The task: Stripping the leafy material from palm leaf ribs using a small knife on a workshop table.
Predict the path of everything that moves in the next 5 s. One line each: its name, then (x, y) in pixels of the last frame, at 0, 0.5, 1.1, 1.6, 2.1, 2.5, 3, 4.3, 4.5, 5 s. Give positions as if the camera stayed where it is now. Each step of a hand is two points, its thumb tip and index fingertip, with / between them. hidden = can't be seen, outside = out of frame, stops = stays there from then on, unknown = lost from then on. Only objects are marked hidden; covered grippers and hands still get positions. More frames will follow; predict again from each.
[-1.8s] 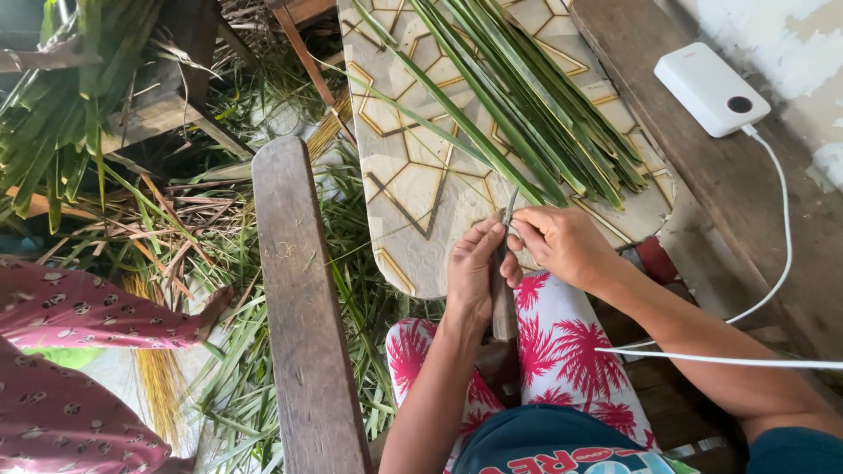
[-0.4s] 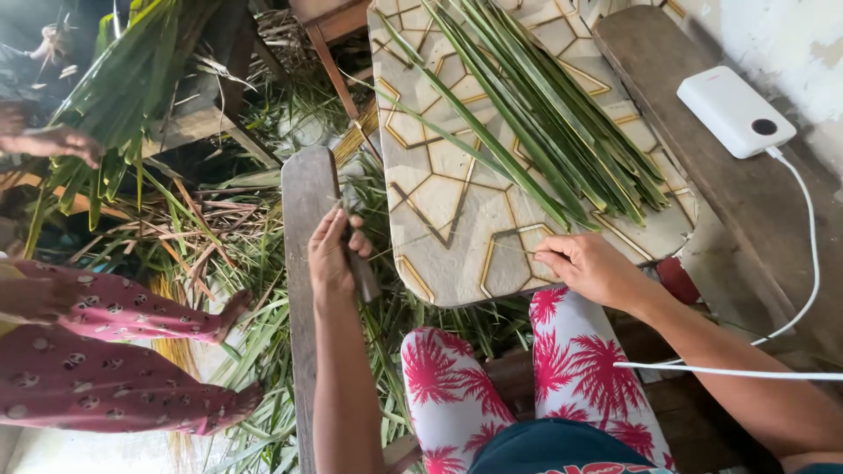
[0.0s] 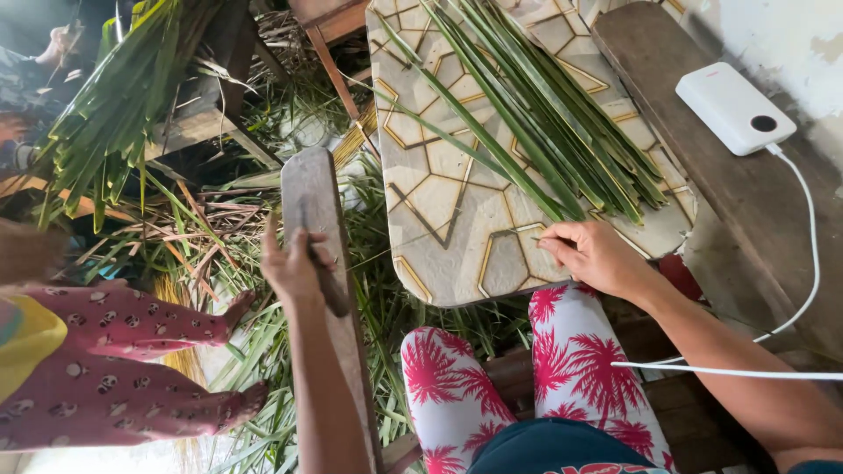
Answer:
small knife with wooden handle: (320, 263) (499, 284) (448, 265) (365, 255) (440, 294) (490, 289) (387, 275) (456, 288) (449, 287) (394, 276)
thin palm leaf rib: (537, 238) (529, 234) (532, 242) (547, 249) (540, 239) (532, 245) (522, 251) (459, 235) (459, 234) (466, 255)
left hand: (296, 230)/(270, 213) (504, 244)/(507, 234) (447, 225)/(451, 212) (351, 215)/(352, 202) (443, 248)/(447, 230) (495, 252)/(499, 241) (377, 237)/(379, 218) (456, 251)/(461, 239) (448, 248)/(452, 236) (380, 238)/(383, 223)
right hand: (549, 249)/(547, 262) (534, 237)/(526, 243) (536, 247)/(531, 251) (551, 255)/(547, 257) (547, 248)/(542, 249) (535, 249)/(528, 249) (572, 270)/(565, 267) (516, 269)/(512, 279) (514, 265)/(510, 275) (523, 284)/(539, 312)

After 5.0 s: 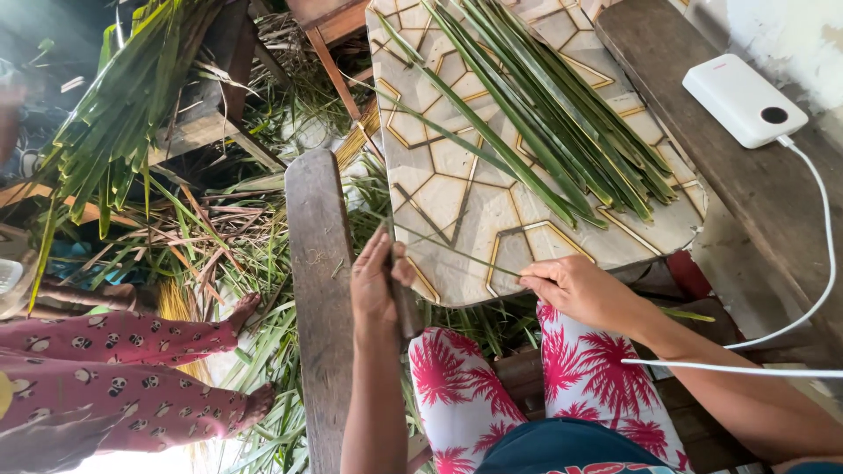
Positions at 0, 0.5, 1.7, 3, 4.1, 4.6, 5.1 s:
small knife with wooden handle: (398, 279) (338, 278) (439, 286) (357, 283) (443, 291) (406, 290) (330, 294)
thin palm leaf rib: (469, 257) (481, 247) (448, 234) (489, 257) (464, 238) (485, 251) (527, 265)
left hand: (383, 241)/(385, 227) (313, 247)/(307, 230) (440, 249)/(446, 237) (338, 246)/(339, 230) (445, 254)/(451, 237) (400, 245)/(402, 229) (307, 251)/(305, 240)
right hand: (526, 285)/(544, 313) (551, 274)/(539, 285) (499, 255)/(489, 250) (545, 274)/(532, 266) (539, 273)/(524, 272) (559, 286)/(543, 285) (594, 286)/(576, 289)

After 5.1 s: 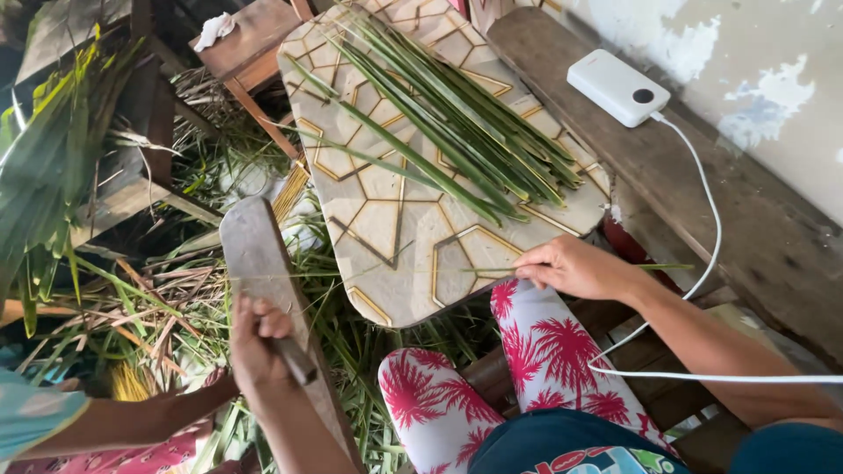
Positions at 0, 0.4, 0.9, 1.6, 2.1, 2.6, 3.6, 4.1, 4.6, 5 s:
small knife with wooden handle: (278, 342) (351, 336) (409, 321) (428, 321) (423, 318) (398, 316) (323, 316) (357, 323) (417, 325) (418, 325)
thin palm leaf rib: (464, 271) (443, 235) (385, 258) (362, 248) (348, 246) (334, 242) (292, 266) (279, 248) (260, 248) (263, 248)
left hand: (245, 305)/(241, 294) (333, 279)/(345, 263) (402, 282)/(406, 264) (424, 281)/(426, 263) (415, 281)/(417, 266) (388, 277)/(388, 262) (306, 285)/(297, 265) (336, 277)/(345, 259) (413, 284)/(413, 281) (416, 284)/(414, 278)
right hand: (526, 279)/(512, 285) (497, 256)/(493, 266) (444, 274)/(450, 291) (450, 270)/(450, 273) (449, 274)/(443, 275) (446, 281)/(439, 279) (463, 288)/(458, 284) (458, 280)/(454, 269) (439, 278)/(433, 264) (442, 277)/(436, 265)

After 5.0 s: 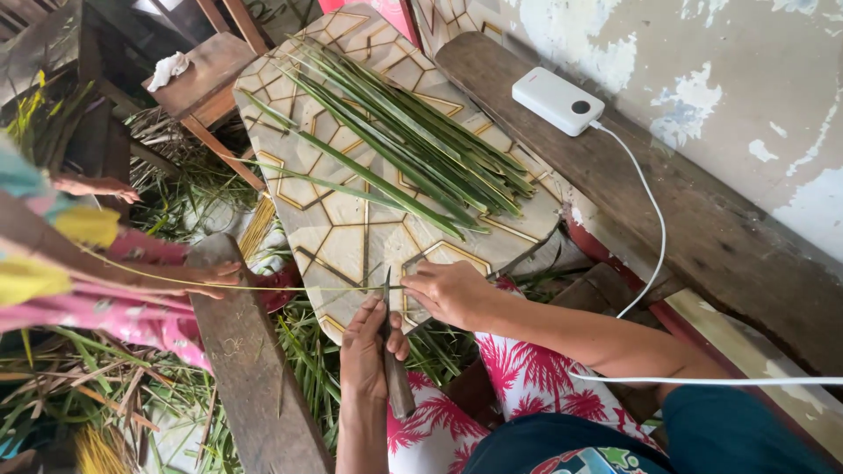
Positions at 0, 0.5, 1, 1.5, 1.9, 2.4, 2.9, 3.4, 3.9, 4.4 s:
small knife with wooden handle: (390, 346) (383, 344) (358, 344) (337, 347) (323, 346) (313, 359) (378, 338) (368, 337) (375, 340) (347, 346)
thin palm leaf rib: (224, 286) (213, 293) (199, 295) (203, 289) (213, 297) (214, 267) (205, 272) (201, 265) (198, 280) (202, 275)
left hand: (384, 305)/(383, 300) (375, 305)/(376, 304) (346, 306)/(349, 304) (323, 307)/(326, 299) (305, 310)/(307, 300) (286, 320)/(289, 300) (367, 305)/(369, 292) (353, 306)/(356, 293) (368, 306)/(372, 289) (333, 309)/(333, 296)
right hand: (410, 296)/(403, 284) (412, 294)/(394, 278) (409, 295)/(395, 289) (412, 298)/(399, 291) (421, 301)/(409, 294) (422, 285)/(415, 278) (401, 294)/(396, 296) (402, 301)/(398, 301) (399, 294)/(396, 295) (406, 307)/(400, 310)

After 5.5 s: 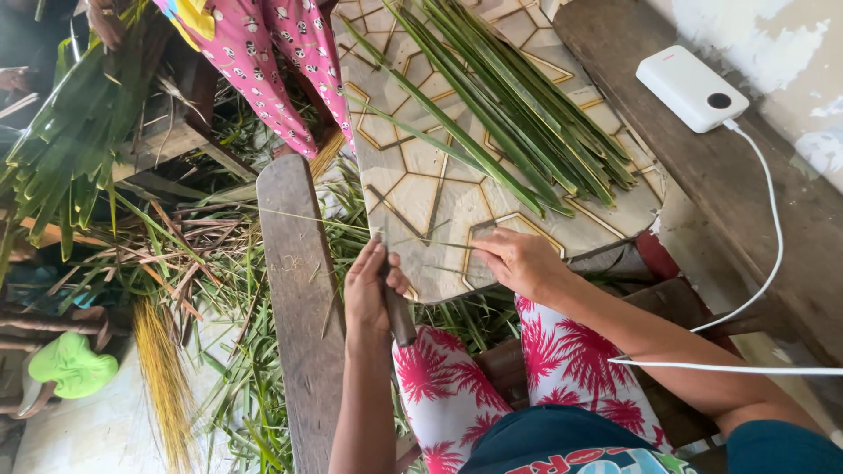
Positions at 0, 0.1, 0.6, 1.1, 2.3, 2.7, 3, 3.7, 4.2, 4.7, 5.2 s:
small knife with wooden handle: (390, 287) (388, 287) (409, 287) (448, 293) (375, 290) (410, 295) (444, 293) (431, 292) (421, 288) (357, 291) (431, 297)
thin palm leaf rib: (277, 212) (277, 209) (253, 177) (283, 142) (267, 191) (246, 173) (266, 164) (249, 155) (243, 166) (254, 196) (237, 165)
left hand: (379, 249)/(379, 235) (379, 250)/(380, 237) (402, 250)/(403, 238) (444, 257)/(447, 241) (356, 249)/(356, 234) (403, 252)/(409, 238) (440, 257)/(443, 243) (431, 255)/(433, 250) (419, 251)/(422, 247) (339, 253)/(343, 238) (434, 260)/(439, 247)
right hand: (474, 253)/(468, 249) (472, 252)/(470, 249) (466, 259)/(463, 252) (460, 250)/(455, 246) (460, 284)/(465, 298) (456, 262)/(449, 262) (459, 249)/(452, 244) (454, 262)/(441, 260) (463, 265)/(452, 262) (479, 273)/(466, 271) (454, 251)/(443, 258)

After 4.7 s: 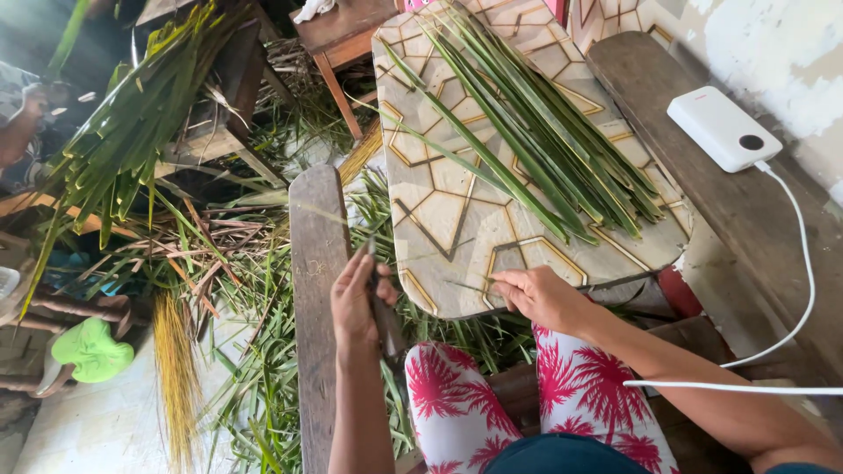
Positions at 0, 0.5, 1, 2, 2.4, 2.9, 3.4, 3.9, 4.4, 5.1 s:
small knife with wooden handle: (379, 300) (451, 312) (428, 306) (386, 299) (383, 300) (437, 310) (439, 311) (385, 302) (436, 310) (370, 295)
thin palm leaf rib: (292, 201) (282, 171) (272, 173) (271, 261) (277, 210) (277, 147) (271, 163) (259, 193) (275, 189) (260, 220)
left hand: (366, 261)/(370, 248) (457, 275)/(463, 264) (434, 269)/(438, 261) (380, 278)/(377, 257) (382, 270)/(385, 252) (442, 275)/(450, 256) (446, 276)/(451, 259) (377, 264)/(378, 248) (445, 274)/(447, 254) (351, 262)/(350, 245)
right hand: (500, 293)/(487, 290) (477, 269)/(465, 275) (483, 276)/(469, 275) (483, 297)/(469, 293) (488, 249)/(482, 252) (464, 268)/(462, 286) (471, 268)/(462, 265) (479, 277)/(469, 273) (465, 260)/(456, 257) (485, 268)/(473, 259)

